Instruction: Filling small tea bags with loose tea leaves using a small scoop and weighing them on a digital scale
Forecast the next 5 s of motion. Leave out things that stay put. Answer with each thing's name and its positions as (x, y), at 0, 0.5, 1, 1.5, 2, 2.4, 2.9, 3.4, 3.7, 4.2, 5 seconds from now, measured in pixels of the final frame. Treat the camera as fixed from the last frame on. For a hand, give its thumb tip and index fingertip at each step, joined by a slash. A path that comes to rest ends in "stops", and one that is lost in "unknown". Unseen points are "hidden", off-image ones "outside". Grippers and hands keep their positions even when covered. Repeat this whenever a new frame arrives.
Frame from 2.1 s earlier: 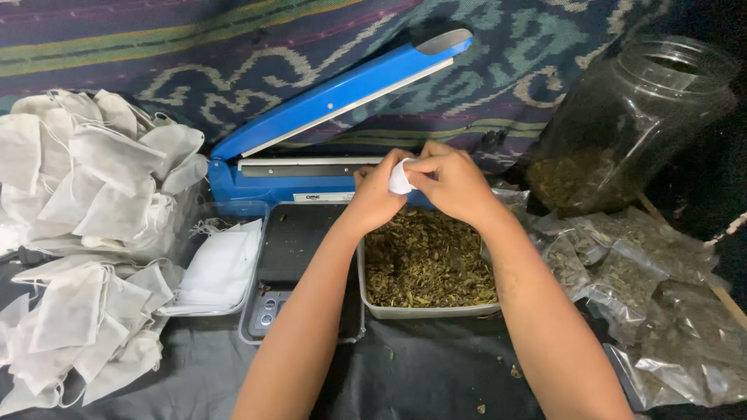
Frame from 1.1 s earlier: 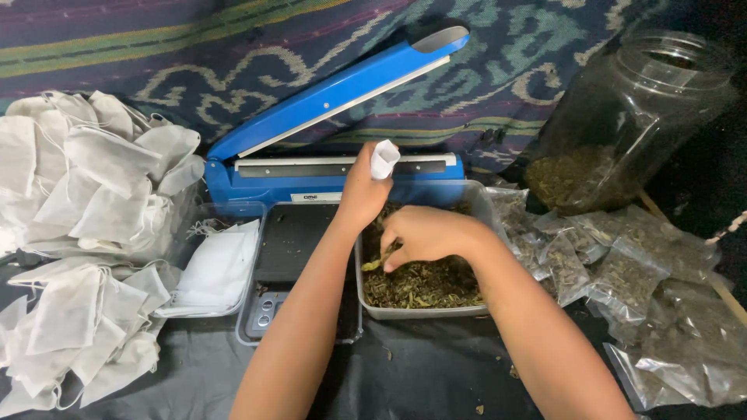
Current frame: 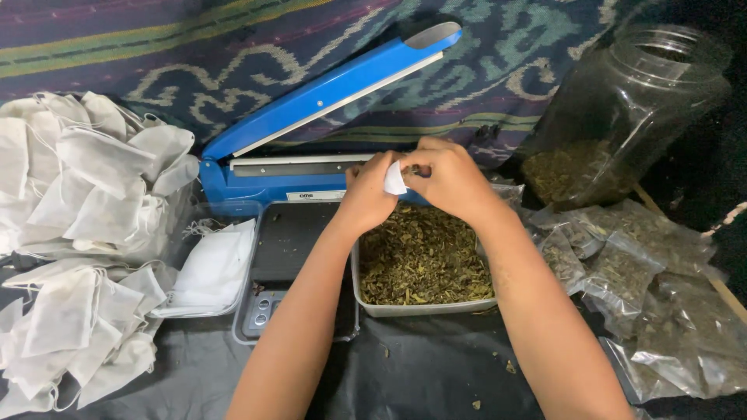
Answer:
white drawstring tea bag: (394, 178) (394, 178) (379, 159) (387, 163) (393, 171) stops
left hand: (391, 185)/(406, 167) (392, 186)/(403, 168) (397, 166)/(383, 152) (410, 167)/(388, 156) (400, 183)/(397, 160) (404, 193)/(403, 164) (407, 189)/(402, 163) (393, 196)/(394, 167) (396, 195)/(394, 168) (400, 189)/(397, 162) (403, 192)/(405, 170)
right hand: (408, 176)/(401, 166) (404, 172)/(399, 154) (407, 197)/(391, 204) (408, 300)/(408, 280) (396, 222)/(392, 215) (404, 166)/(407, 156) (407, 158)/(404, 157) (419, 288)/(421, 268) (419, 288)/(423, 276) (404, 204)/(399, 191) (418, 187)/(409, 185)

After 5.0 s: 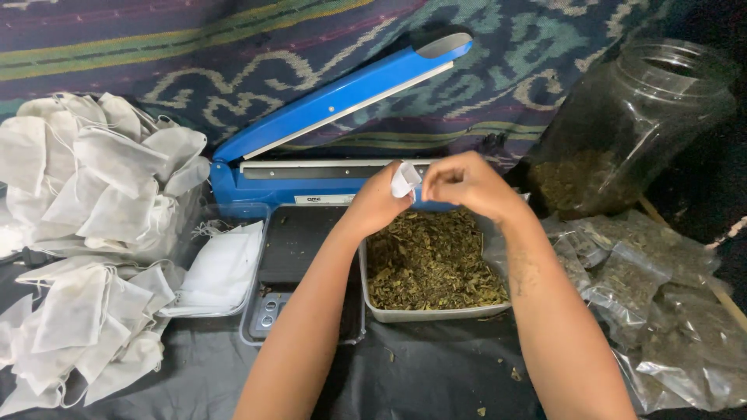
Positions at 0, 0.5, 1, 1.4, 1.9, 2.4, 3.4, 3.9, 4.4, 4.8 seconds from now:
white drawstring tea bag: (404, 180) (401, 178) (400, 177) (407, 190) (410, 196) (407, 183) (408, 182) (413, 187) (402, 179) (404, 180)
left hand: (410, 197)/(412, 176) (408, 193)/(404, 168) (406, 196)/(404, 168) (410, 206)/(415, 178) (415, 211)/(422, 181) (416, 201)/(424, 166) (413, 200)/(424, 155) (417, 205)/(428, 161) (410, 197)/(416, 153) (408, 199)/(417, 157)
right hand: (426, 193)/(418, 191) (429, 281)/(426, 260) (418, 241)/(407, 230) (422, 189)/(416, 185) (416, 191)/(413, 180) (430, 239)/(422, 245) (433, 189)/(441, 205) (434, 159)/(441, 189) (436, 253)/(443, 240) (430, 274)/(430, 272)

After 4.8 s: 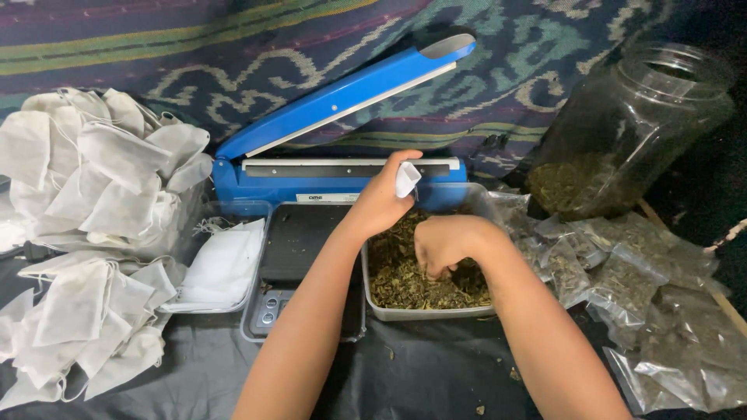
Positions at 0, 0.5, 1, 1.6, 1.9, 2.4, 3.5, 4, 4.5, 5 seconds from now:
white drawstring tea bag: (406, 180) (413, 186) (413, 187) (403, 178) (403, 179) (413, 192) (397, 195) (409, 197) stops
left hand: (410, 199)/(420, 157) (414, 206)/(431, 171) (431, 209)/(429, 163) (418, 188)/(410, 153) (410, 193)/(412, 155) (410, 209)/(427, 169) (398, 208)/(415, 149) (408, 167)/(419, 168) (409, 166)/(424, 163) (411, 165)/(425, 160)
right hand: (431, 273)/(430, 272) (438, 188)/(432, 180) (427, 180)/(422, 162) (407, 290)/(398, 268) (415, 243)/(399, 233) (435, 183)/(419, 181) (410, 203)/(405, 198) (414, 184)/(422, 168) (406, 188)/(415, 186) (403, 204)/(415, 194)

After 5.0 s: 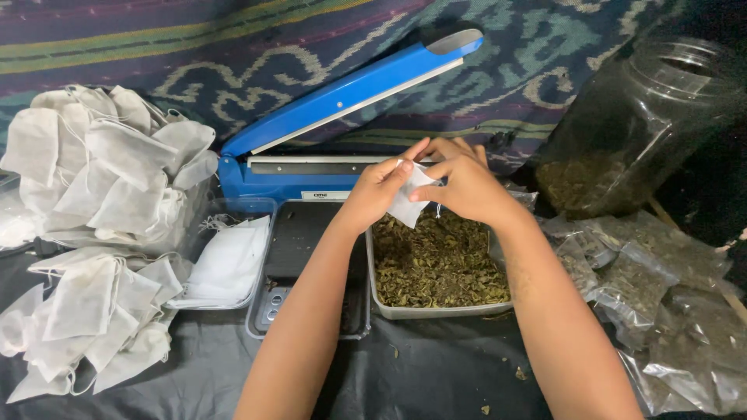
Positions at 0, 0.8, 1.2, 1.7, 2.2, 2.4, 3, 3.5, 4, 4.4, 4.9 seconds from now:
white drawstring tea bag: (410, 196) (412, 192) (397, 196) (323, 195) (329, 244) (329, 245) (328, 249) (324, 254) (343, 239) (367, 226) (370, 217)
left hand: (417, 162)/(430, 157) (423, 188)/(425, 181) (406, 187)/(397, 178) (314, 192)/(316, 186) (334, 226)/(331, 215) (338, 229)/(345, 223) (348, 238)/(354, 232) (342, 248)/(353, 243) (354, 214)/(358, 218) (381, 202)/(379, 212) (389, 194)/(396, 199)
right hand: (408, 201)/(421, 191) (418, 186)/(428, 173) (430, 176)/(424, 158) (428, 182)/(418, 134) (429, 185)/(415, 132) (429, 185)/(411, 135) (426, 187)/(407, 143) (415, 195)/(394, 180) (402, 207)/(385, 193) (394, 210)/(393, 206) (395, 205)/(397, 192)

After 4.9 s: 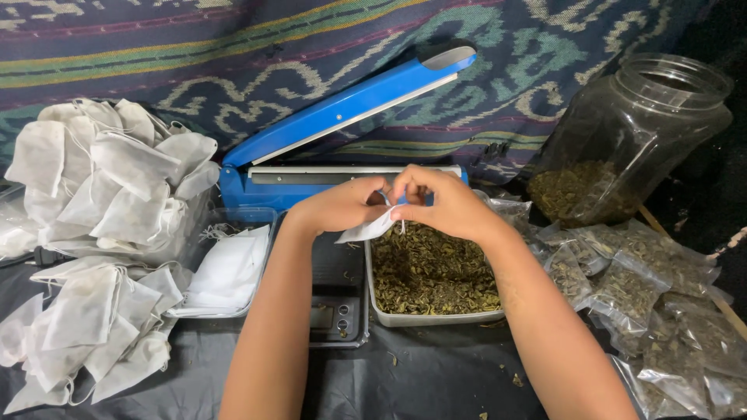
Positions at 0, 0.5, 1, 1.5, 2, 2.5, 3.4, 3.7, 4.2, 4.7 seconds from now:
white drawstring tea bag: (369, 226) (391, 216) (379, 197) (392, 211) (372, 215) (340, 181) (137, 147) (135, 129) (135, 130) (143, 131)
left hand: (387, 204)/(394, 209) (422, 202)/(421, 185) (391, 176)/(402, 173) (417, 188)/(420, 189) (393, 194)/(386, 188) (339, 160)/(346, 162) (175, 134)/(161, 119) (198, 150)/(167, 116) (200, 148)/(175, 119) (204, 152)/(183, 115)
right hand: (393, 214)/(395, 202) (406, 187)/(418, 191) (417, 176)/(414, 183) (419, 179)/(420, 185) (408, 198)/(405, 208) (405, 199)/(397, 207) (401, 210)/(395, 211) stops

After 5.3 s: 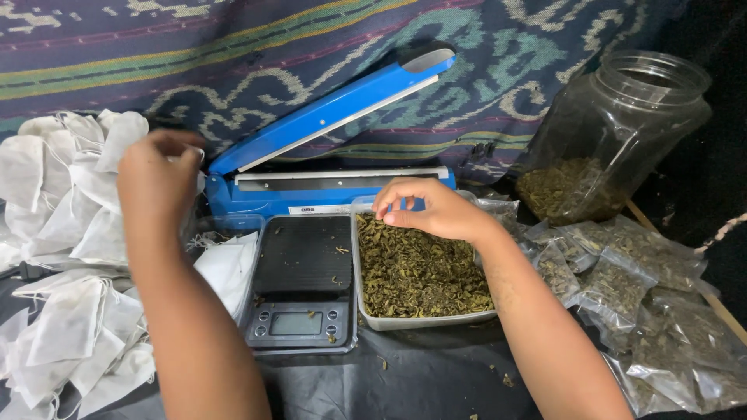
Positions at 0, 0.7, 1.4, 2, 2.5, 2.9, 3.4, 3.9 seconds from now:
white drawstring tea bag: (231, 268) (232, 269) (230, 198) (385, 204) (381, 195) (382, 212) (390, 207) (390, 213)
left hand: (188, 156)/(203, 146) (230, 261)/(245, 237) (199, 197)/(243, 163) (372, 177)/(398, 149) (385, 162)/(405, 154) (379, 174)/(400, 170) (397, 172)/(401, 174) (403, 172)/(404, 174)
right hand: (384, 219)/(379, 218) (382, 221)/(377, 219) (385, 199)/(384, 206) (400, 170)/(406, 168) (398, 173)/(404, 172) (399, 170)/(404, 178) (403, 168)/(417, 175) (404, 174)/(414, 178)

